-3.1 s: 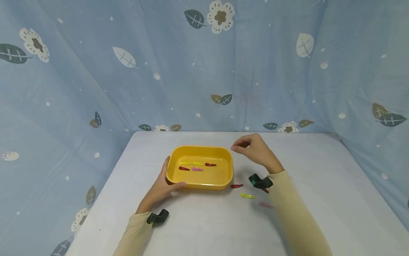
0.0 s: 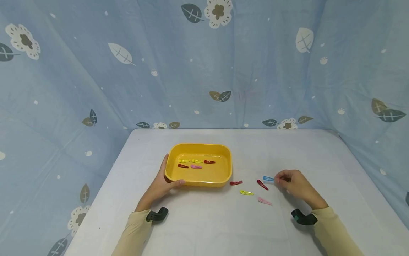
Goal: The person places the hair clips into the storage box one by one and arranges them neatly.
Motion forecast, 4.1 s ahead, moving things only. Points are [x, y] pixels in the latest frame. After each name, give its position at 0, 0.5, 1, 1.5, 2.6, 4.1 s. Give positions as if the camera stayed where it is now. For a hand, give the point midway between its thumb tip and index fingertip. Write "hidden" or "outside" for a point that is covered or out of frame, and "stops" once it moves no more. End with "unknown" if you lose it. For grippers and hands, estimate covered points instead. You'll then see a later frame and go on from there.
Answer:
blue hair clip: [269, 179] [263, 171] [248, 160] [227, 154] [196, 148] [183, 165]
right hand: [275, 183] [268, 175] [253, 162] [232, 155] [200, 151] [186, 166]

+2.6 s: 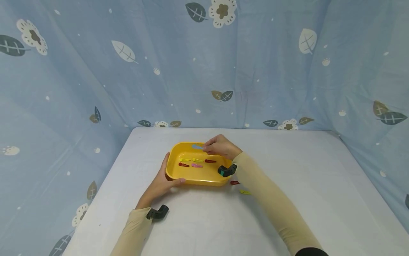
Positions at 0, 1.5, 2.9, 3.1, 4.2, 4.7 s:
blue hair clip: [197, 147] [184, 164] [183, 172] stops
right hand: [201, 150] [187, 165] [186, 170] [187, 168] [229, 146] [257, 156]

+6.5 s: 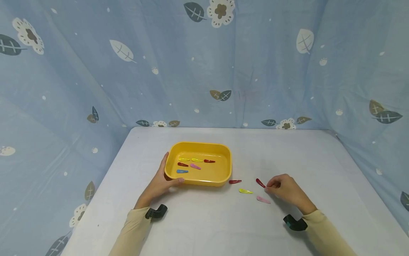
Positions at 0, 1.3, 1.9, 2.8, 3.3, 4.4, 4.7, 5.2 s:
dark red hair clip: [261, 183] [259, 182] [258, 185] [259, 187] [258, 183] [236, 164] [226, 160] [214, 159]
right hand: [266, 193] [264, 192] [264, 191] [265, 188] [263, 184] [242, 162] [232, 158] [219, 158]

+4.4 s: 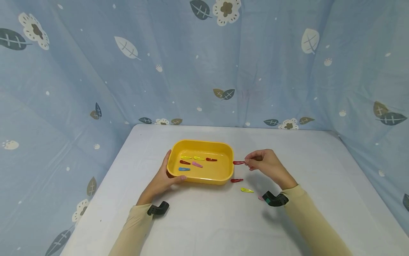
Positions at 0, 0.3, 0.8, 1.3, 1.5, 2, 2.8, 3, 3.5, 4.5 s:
dark red hair clip: [239, 163] [229, 159] [217, 158] [207, 159] [204, 159] [200, 163] [196, 169] stops
right hand: [244, 161] [235, 157] [221, 157] [211, 160] [209, 161] [204, 164] [200, 169] stops

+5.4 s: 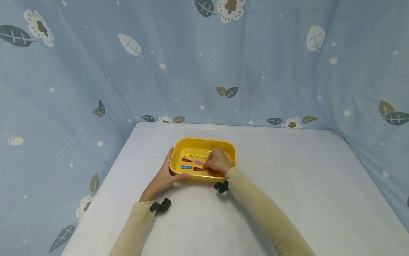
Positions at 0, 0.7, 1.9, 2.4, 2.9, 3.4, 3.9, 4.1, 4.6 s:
right hand: [203, 168] [209, 157] [268, 178] [275, 197] [274, 204] stops

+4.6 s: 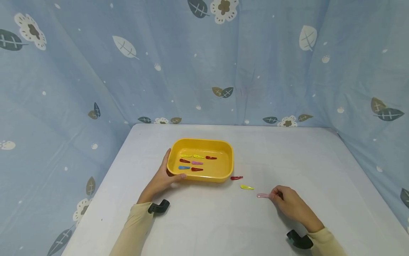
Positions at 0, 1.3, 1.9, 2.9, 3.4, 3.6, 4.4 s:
light pink hair clip: [263, 196] [255, 176] [248, 166] [226, 149] [217, 144] [216, 143] [207, 146]
right hand: [271, 200] [260, 179] [253, 169] [231, 152] [221, 147] [220, 146] [212, 149]

